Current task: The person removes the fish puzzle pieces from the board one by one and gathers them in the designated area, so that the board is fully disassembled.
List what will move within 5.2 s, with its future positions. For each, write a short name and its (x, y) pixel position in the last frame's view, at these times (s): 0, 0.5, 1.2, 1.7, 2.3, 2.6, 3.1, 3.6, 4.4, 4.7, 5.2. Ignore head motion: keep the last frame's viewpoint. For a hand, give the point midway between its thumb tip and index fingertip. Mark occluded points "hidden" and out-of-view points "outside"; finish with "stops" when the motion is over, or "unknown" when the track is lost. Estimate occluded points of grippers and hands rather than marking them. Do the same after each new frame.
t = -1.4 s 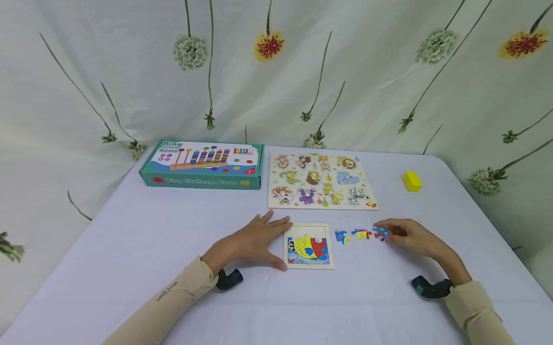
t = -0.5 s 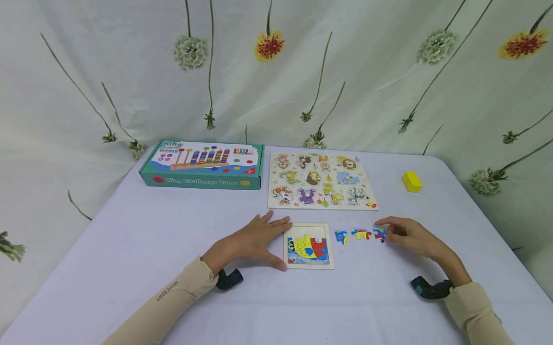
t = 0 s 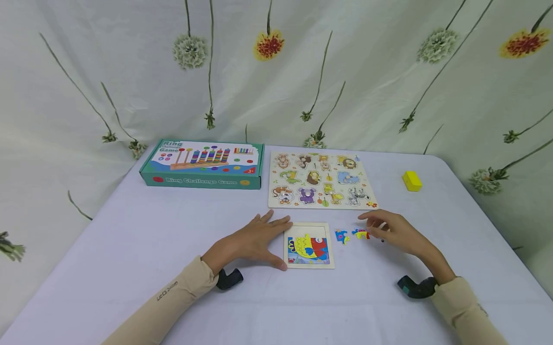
right hand: (352, 226) (316, 232) (295, 238) (292, 241) (292, 242) (291, 242) (291, 242) (291, 242) (292, 240) (291, 239) (287, 240)

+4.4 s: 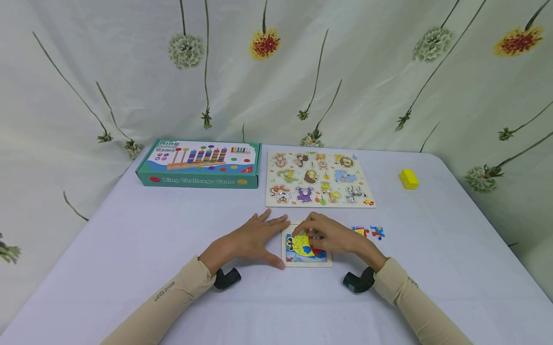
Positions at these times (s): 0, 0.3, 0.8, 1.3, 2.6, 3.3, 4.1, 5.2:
yellow and blue fish tail puzzle piece: (292, 242) (292, 242) (292, 243) (292, 243) (292, 245) (306, 233) (341, 242) (345, 252)
right hand: (290, 239) (288, 238) (285, 238) (285, 239) (284, 243) (299, 232) (333, 238) (338, 249)

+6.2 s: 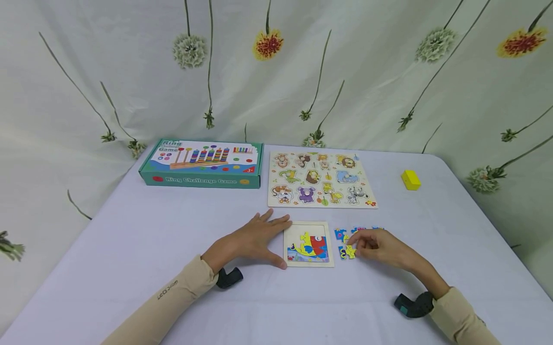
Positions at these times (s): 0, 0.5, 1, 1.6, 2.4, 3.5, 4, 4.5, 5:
right hand: (341, 249) (341, 249) (340, 247) (318, 234) (299, 236) stops

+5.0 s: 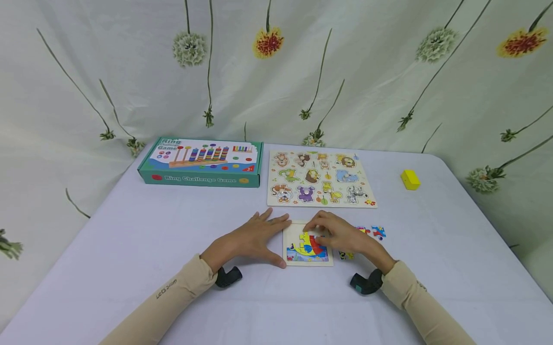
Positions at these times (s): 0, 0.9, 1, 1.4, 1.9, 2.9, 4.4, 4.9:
yellow fish body puzzle piece: (307, 242) (307, 241) (307, 242) (307, 241) (307, 240) (308, 240) (312, 232) (320, 236)
right hand: (297, 235) (297, 234) (297, 234) (297, 234) (298, 234) (297, 234) (302, 227) (311, 231)

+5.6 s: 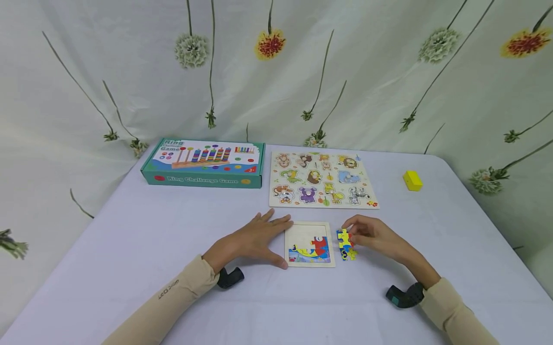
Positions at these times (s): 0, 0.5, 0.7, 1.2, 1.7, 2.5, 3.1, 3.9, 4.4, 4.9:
yellow fish body puzzle piece: (345, 240) (356, 244) (360, 245) (367, 246) stops
right hand: (334, 234) (349, 239) (352, 241) (360, 242) (361, 244) (359, 244) (361, 244) (360, 243) (348, 232) (327, 225)

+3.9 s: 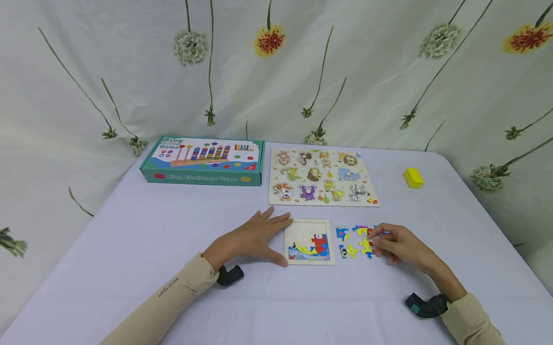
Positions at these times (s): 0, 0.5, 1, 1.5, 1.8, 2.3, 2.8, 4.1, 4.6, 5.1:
right hand: (360, 241) (348, 230) (327, 223) (309, 231) (307, 235) (307, 240) stops

